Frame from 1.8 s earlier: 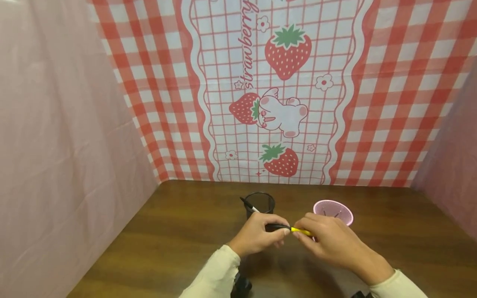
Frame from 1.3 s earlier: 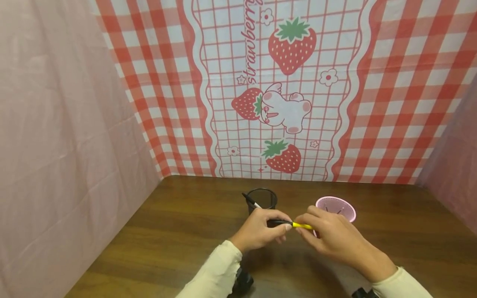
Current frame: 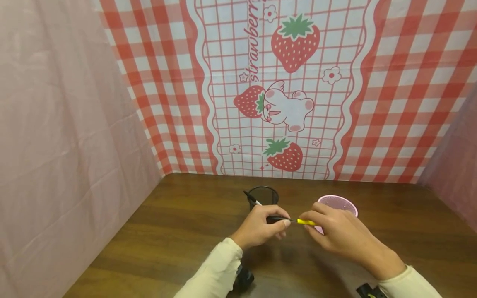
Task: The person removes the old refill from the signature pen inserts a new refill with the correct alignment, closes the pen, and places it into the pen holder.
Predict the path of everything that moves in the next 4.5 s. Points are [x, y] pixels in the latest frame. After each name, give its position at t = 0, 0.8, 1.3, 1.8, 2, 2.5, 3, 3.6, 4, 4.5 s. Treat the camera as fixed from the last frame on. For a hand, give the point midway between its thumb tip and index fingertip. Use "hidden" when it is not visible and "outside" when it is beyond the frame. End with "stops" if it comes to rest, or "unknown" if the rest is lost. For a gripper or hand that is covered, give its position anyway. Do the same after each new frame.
black pen grip section: [276, 219] [274, 217] [274, 216] [273, 216] [273, 216] [271, 215] stops
yellow pen barrel: [315, 223] [316, 222] [319, 223] [321, 222] [323, 222] [323, 220] [326, 222] [326, 223] [327, 227] [321, 239]
left hand: [294, 221] [293, 220] [291, 219] [291, 219] [291, 218] [289, 216] stops
right hand: [304, 223] [305, 221] [309, 223] [312, 222] [313, 223] [316, 222] [320, 222] [320, 224] [322, 228] [317, 239]

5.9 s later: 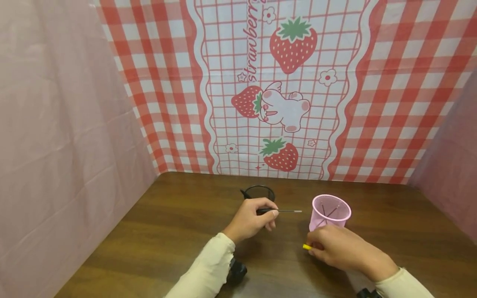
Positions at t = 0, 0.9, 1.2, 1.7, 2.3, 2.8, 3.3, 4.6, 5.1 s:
black pen grip section: [265, 210] [266, 213] [266, 213] [266, 213] [267, 214] [268, 216] [270, 217] [272, 217] [274, 218]
thin pen refill: [285, 211] [287, 213] [287, 213] [287, 214] [287, 216] [289, 218] [290, 220] stops
left hand: [283, 212] [283, 213] [284, 214] [284, 215] [284, 216] [286, 219] [287, 220] [290, 221] [292, 222]
right hand: [314, 251] [315, 253] [316, 254] [314, 253] [313, 244] [309, 224] [306, 223] [306, 227] [305, 228]

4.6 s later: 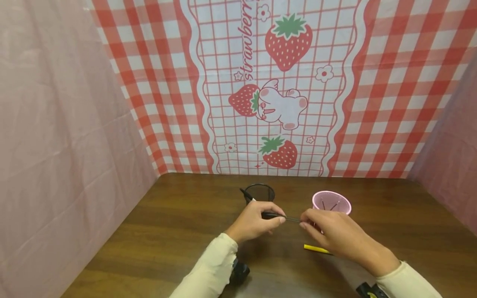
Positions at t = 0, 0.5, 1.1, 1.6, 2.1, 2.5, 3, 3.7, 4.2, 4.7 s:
right hand: [305, 225] [304, 225] [302, 226] [303, 226] [304, 225] [302, 224] [296, 221] [300, 221] [296, 223] [295, 222]

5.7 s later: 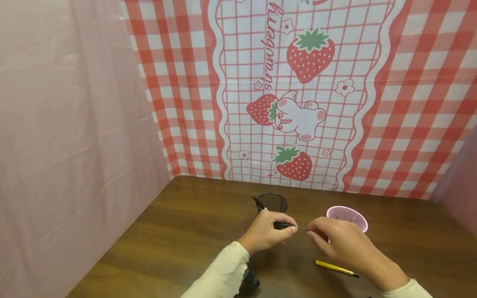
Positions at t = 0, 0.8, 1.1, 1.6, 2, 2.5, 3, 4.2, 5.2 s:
thin pen refill: [303, 230] [303, 229] [304, 228] [305, 228] [306, 228] [308, 228] [308, 227] [310, 234] [301, 247]
right hand: [312, 233] [315, 234] [317, 234] [320, 235] [322, 235] [323, 235] [324, 236] [325, 243] [318, 254]

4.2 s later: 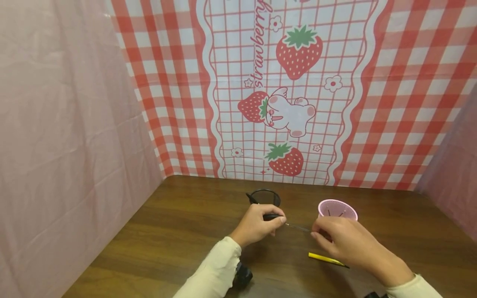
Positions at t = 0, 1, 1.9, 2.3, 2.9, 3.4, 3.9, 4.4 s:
thin pen refill: [302, 228] [294, 241] [292, 247] [289, 251] [286, 255] [286, 257] [288, 261] [289, 264]
right hand: [316, 236] [310, 247] [307, 251] [302, 255] [300, 259] [300, 260] [301, 262] [302, 265]

